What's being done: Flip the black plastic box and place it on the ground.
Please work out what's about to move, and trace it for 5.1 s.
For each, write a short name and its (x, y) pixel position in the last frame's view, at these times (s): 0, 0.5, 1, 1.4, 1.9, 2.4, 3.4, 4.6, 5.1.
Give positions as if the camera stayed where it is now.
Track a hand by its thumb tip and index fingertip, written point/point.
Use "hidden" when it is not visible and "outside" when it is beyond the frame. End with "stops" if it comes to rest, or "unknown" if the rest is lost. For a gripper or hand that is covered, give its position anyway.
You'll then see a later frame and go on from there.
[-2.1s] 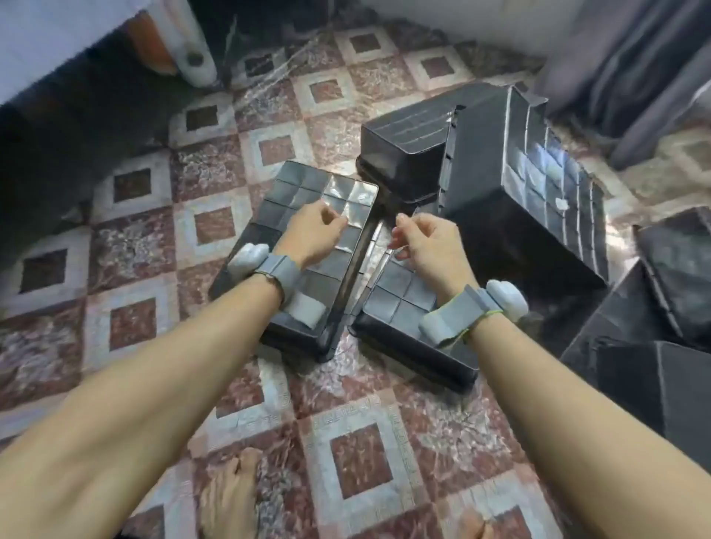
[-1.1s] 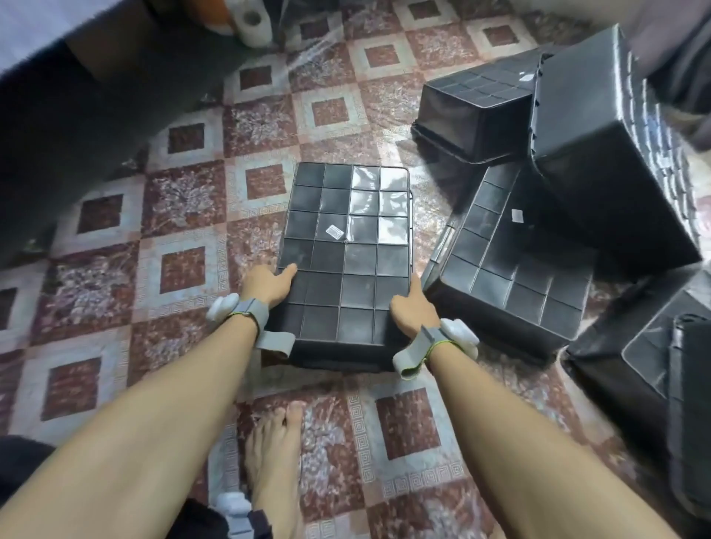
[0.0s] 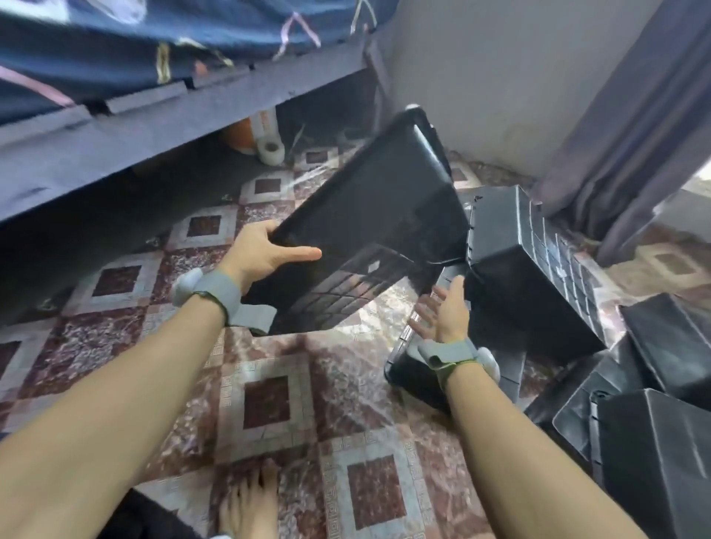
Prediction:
black plastic box: (355, 228) (310, 310) (297, 317) (316, 311) (349, 333) stops
black plastic box: (531, 270) (531, 270) (531, 270) (531, 270) (531, 270) (531, 270) (536, 290) outside (579, 264)
left hand: (320, 253)/(305, 245) (289, 346)/(266, 315) (256, 336)/(241, 346) (288, 353)/(242, 342) (293, 367)/(242, 351) (309, 379)/(251, 367) (484, 283)/(480, 292) (451, 262)/(457, 185) unknown
right hand: (457, 275)/(428, 286) (397, 312)/(397, 324) (356, 379)/(361, 384) (398, 367)/(400, 340) (448, 393)/(423, 367) (451, 405)/(428, 377) (534, 299)/(551, 329) (638, 330)/(603, 306) unknown

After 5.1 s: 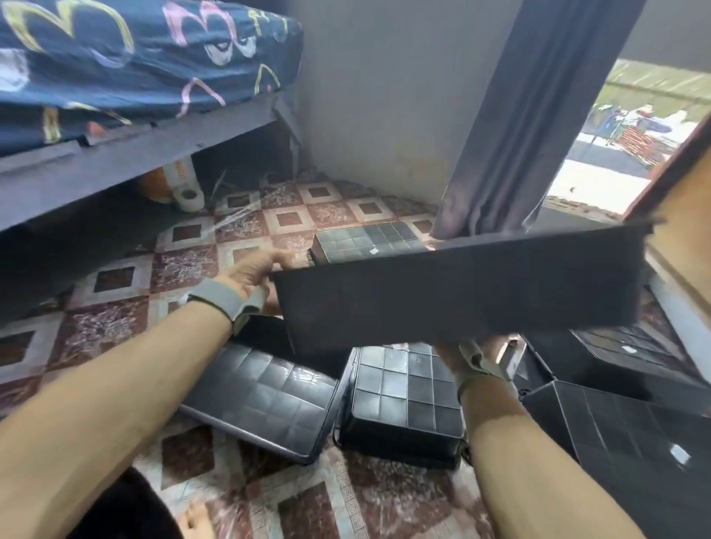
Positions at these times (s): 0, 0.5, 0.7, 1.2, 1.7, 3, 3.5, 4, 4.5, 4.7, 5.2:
black plastic box: (435, 271) (372, 297) (336, 306) (259, 349) (241, 354) (244, 380) (261, 365) stops
black plastic box: (405, 398) (405, 398) (405, 398) (405, 398) (405, 398) (405, 398) (405, 398) (405, 398) (415, 354) (433, 326) (454, 238)

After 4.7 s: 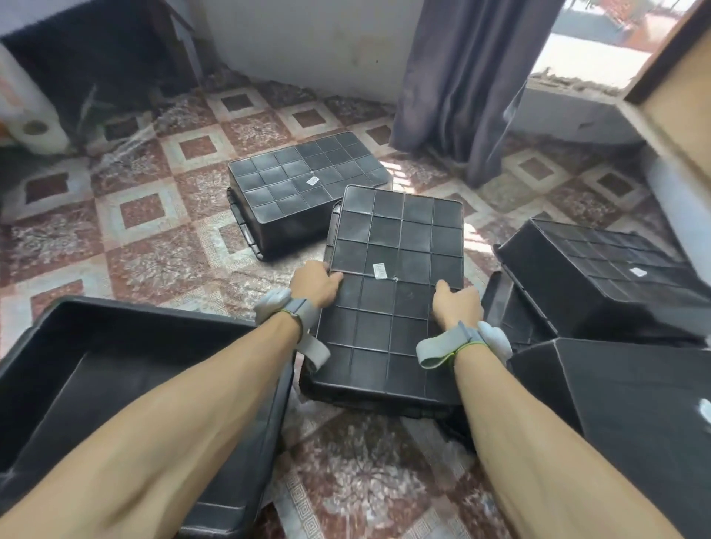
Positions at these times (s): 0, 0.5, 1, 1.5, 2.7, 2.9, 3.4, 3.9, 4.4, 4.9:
black plastic box: (389, 295) (401, 162) (298, 290) (195, 232) (193, 257) (185, 265) (205, 273) (226, 279) stops
left hand: (338, 276)/(333, 285) (277, 244)/(299, 211) (221, 282)/(221, 285) (151, 275)/(147, 277) (106, 303)/(59, 301) (100, 308)/(52, 311) (116, 301)/(89, 309) (134, 306)/(64, 291) (132, 304)/(84, 305) (127, 307)/(91, 289)
right hand: (447, 285)/(462, 293) (563, 206)/(470, 224) (390, 292)/(394, 286) (268, 272)/(304, 274) (265, 300)/(289, 268) (262, 311)/(286, 281) (286, 312)/(307, 291) (310, 326)/(316, 309) (307, 324)/(330, 311) (310, 326)/(331, 303)

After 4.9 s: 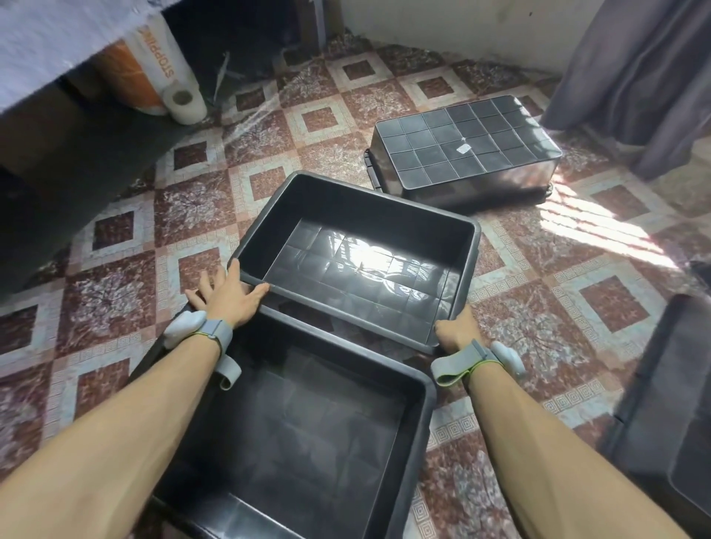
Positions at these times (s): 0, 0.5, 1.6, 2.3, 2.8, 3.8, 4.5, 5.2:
black plastic box: outside outside hidden hidden hidden outside (348, 300) (347, 264)
left hand: (265, 282)/(233, 259) (345, 293)/(324, 279) outside outside/(656, 453) (545, 438)/(572, 395) (222, 303)/(244, 298) (192, 247)/(196, 244) (257, 246)/(208, 246)
right hand: (444, 329)/(465, 305) (478, 334)/(495, 335) outside outside outside outside (493, 369)/(497, 342) (454, 312)/(471, 301)

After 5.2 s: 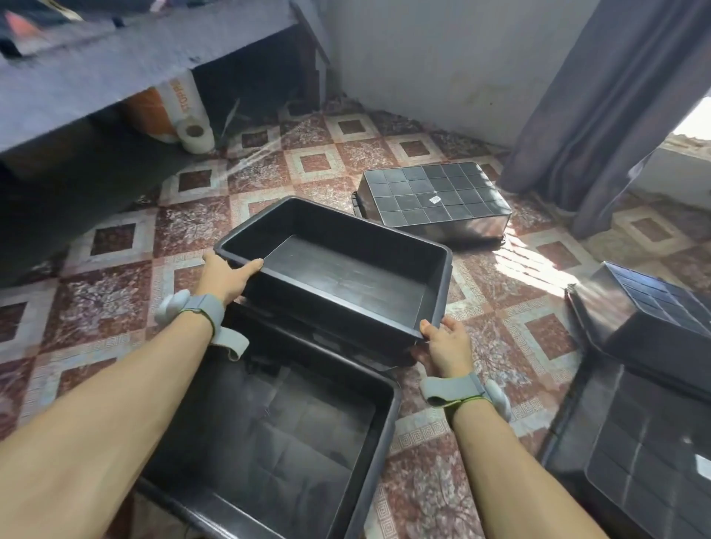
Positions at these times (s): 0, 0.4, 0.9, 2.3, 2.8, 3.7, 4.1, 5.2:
black plastic box: (337, 278) (341, 280) (341, 281) (322, 272) stops
black plastic box: (639, 445) (639, 445) (639, 445) (639, 445) (608, 463) (548, 455) (569, 374) (517, 371)
left hand: (260, 259)/(215, 256) (268, 284)/(233, 289) (270, 287)/(230, 275) (565, 447)/(542, 430) (583, 491)/(555, 489) (562, 432)/(530, 410) (591, 381)/(571, 333) (465, 348)/(465, 349)
right hand: (421, 325)/(434, 318) (413, 336)/(429, 328) (406, 346)/(427, 330) (624, 498)/(642, 470) outside outside outside (676, 484)/(674, 492)

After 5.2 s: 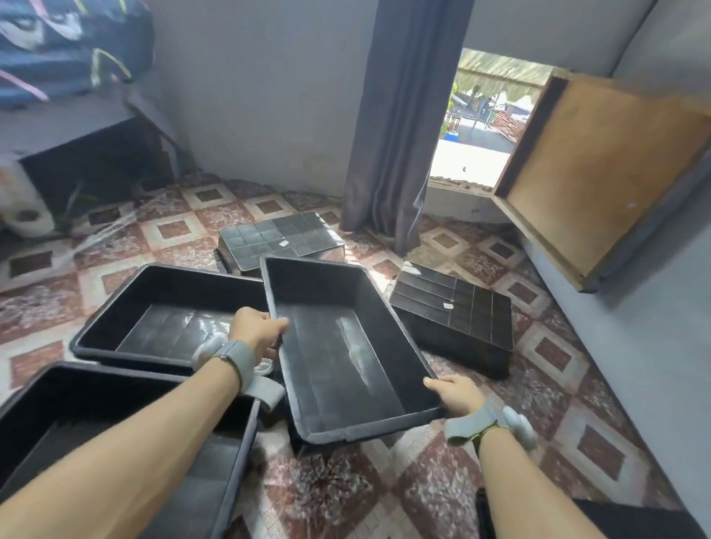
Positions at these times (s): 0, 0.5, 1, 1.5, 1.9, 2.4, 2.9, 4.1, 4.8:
black plastic box: (344, 350) (384, 353) (377, 363) (379, 368) (383, 358) (383, 349) stops
black plastic box: (617, 522) (617, 522) (617, 522) (617, 522) (617, 522) (617, 522) (617, 522) outside outside
left hand: (282, 333)/(280, 333) (366, 364)/(358, 370) (332, 407)/(329, 391) (329, 411)/(319, 412) (337, 395)/(327, 398) (339, 383)/(330, 386) (355, 396)/(347, 390) (452, 472)/(442, 458) (510, 473)/(483, 442)
right hand: (422, 379)/(431, 389) (457, 406)/(468, 394) (471, 391)/(473, 371) (395, 422)/(411, 414) (388, 406)/(402, 408) (392, 395)/(400, 394) (432, 425)/(439, 415) (541, 538)/(553, 532) outside

